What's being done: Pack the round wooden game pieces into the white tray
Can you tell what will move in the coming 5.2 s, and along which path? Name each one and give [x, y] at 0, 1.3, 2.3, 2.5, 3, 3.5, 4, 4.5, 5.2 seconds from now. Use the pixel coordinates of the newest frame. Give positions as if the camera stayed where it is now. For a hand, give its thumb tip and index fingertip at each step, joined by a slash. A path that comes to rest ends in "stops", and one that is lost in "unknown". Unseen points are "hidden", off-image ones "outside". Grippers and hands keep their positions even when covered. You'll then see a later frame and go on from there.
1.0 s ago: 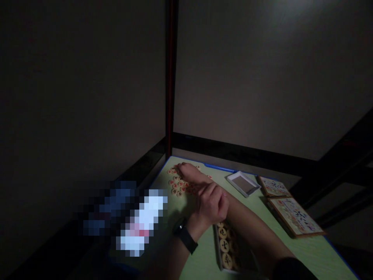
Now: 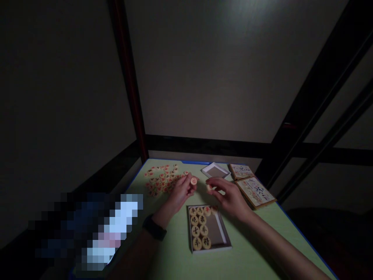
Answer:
round wooden piece with red character: [209, 187] [211, 221] [209, 220] hidden hidden hidden hidden hidden hidden
round wooden piece with red character: [194, 181] [193, 188] [197, 192] [202, 197] [210, 217] stops
left hand: [194, 174]/[195, 181] [192, 173]/[194, 195] [196, 176]/[196, 198] [204, 182]/[199, 199] [194, 178]/[197, 196] [197, 180]/[199, 199] [198, 180]/[199, 200] [197, 184]/[197, 197] [172, 190]/[167, 182]
right hand: [209, 189]/[205, 187] [219, 225]/[211, 227] [205, 205]/[205, 198] [203, 204]/[202, 194] [213, 218]/[215, 221] [215, 223]/[211, 218] [215, 225]/[211, 221] [214, 213]/[215, 215] [212, 190]/[214, 194]

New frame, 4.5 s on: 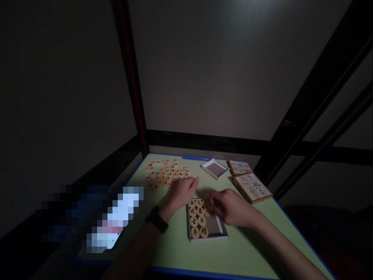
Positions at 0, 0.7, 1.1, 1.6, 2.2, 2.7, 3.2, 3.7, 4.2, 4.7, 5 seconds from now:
left hand: [197, 178]/[196, 191] [172, 184]/[167, 176] [173, 185]/[169, 175] [174, 185]/[170, 176] [173, 184]/[169, 176] [174, 185]/[169, 176] [176, 183]/[178, 177] [183, 188]/[185, 190] [185, 193]/[185, 195] [182, 188]/[182, 190] [166, 164]/[169, 165]
right hand: [212, 205]/[213, 207] [211, 184]/[212, 188] [209, 186]/[211, 190] [209, 186]/[211, 190] [210, 186]/[211, 190] [209, 186]/[210, 189] [210, 185]/[210, 188] [211, 184]/[211, 187] [209, 186]/[209, 192] [209, 186]/[209, 192] [211, 182]/[210, 187]

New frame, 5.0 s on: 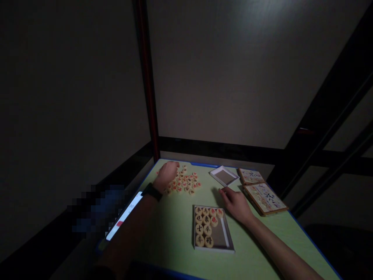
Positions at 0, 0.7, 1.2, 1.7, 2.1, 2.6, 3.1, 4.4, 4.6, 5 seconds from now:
stacked pair of round wooden pieces with red characters: hidden hidden hidden hidden hidden [184, 164] [217, 185] [214, 192] stops
left hand: [176, 169]/[179, 170] [173, 171]/[177, 171] [176, 165]/[178, 166] [178, 166]/[180, 166] [177, 165]/[180, 166] [182, 166]/[185, 166] [217, 187]/[227, 185] [213, 191]/[216, 192] stops
right hand: [220, 190]/[219, 195] [221, 190]/[219, 196] [221, 190]/[219, 196] [221, 190]/[219, 196] [221, 189]/[219, 195] [222, 187]/[220, 194] [222, 186]/[218, 181] [215, 195]/[212, 190] stops

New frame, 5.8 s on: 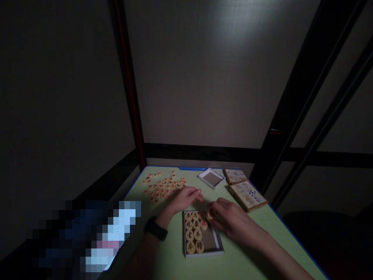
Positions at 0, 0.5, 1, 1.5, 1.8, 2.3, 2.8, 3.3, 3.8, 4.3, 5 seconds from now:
stacked pair of round wooden pieces with red characters: [209, 215] hidden hidden hidden hidden [211, 223] stops
left hand: [203, 191]/[202, 199] [204, 201]/[204, 211] [205, 201]/[205, 211] [205, 201]/[203, 212] [205, 201]/[204, 212] [183, 187]/[184, 188] [184, 199]/[184, 194] [181, 196]/[183, 188] [180, 194]/[183, 191] stops
right hand: [210, 216]/[209, 215] [217, 223]/[212, 223] [213, 223]/[209, 222] [214, 223]/[209, 220] [216, 227]/[211, 224] [204, 192]/[197, 191] [191, 193]/[185, 191] [191, 194]/[185, 190] [189, 194]/[186, 191] stops

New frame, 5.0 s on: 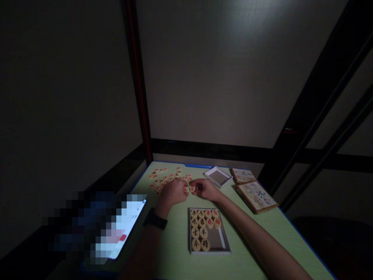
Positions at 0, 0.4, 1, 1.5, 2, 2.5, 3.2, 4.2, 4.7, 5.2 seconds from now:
left hand: [185, 192]/[187, 188] [195, 191]/[195, 195] [190, 182]/[188, 188] [209, 201]/[207, 207] [210, 202]/[208, 206] [207, 199]/[207, 204] [208, 197]/[207, 204] [210, 182]/[210, 184] [204, 179]/[204, 184] [209, 182]/[207, 191]
right hand: [193, 193]/[190, 188] [197, 182]/[192, 180] [195, 180]/[191, 179] [186, 182]/[182, 183] [179, 184]/[179, 183] [177, 182]/[178, 182] [183, 182]/[179, 185] [211, 187]/[207, 183] [213, 187]/[210, 183] [206, 195]/[208, 190]

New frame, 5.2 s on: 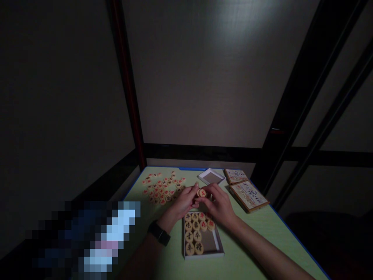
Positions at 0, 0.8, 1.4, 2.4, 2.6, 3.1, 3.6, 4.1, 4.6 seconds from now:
round wooden piece with red character: [202, 193] [201, 195] [204, 190] [202, 194] [202, 194] [204, 192] [202, 195] [204, 202] [206, 210]
round wooden piece with red character: hidden hidden [195, 189] [201, 192] [202, 191] [204, 189] [202, 192] [204, 199] [206, 207]
left hand: [201, 184]/[200, 193] [203, 187]/[200, 195] [197, 183]/[195, 188] [206, 193]/[201, 190] [205, 196]/[201, 194] [202, 190]/[203, 190] [202, 189]/[203, 194] [204, 193]/[202, 197] [194, 186]/[198, 190]
right hand: [199, 197]/[201, 192] [197, 200]/[199, 194] [204, 193]/[202, 189] [199, 197]/[199, 191] [200, 198]/[196, 193] [201, 191]/[201, 189] [201, 194]/[199, 192] [200, 197]/[197, 190] [205, 212]/[202, 206]

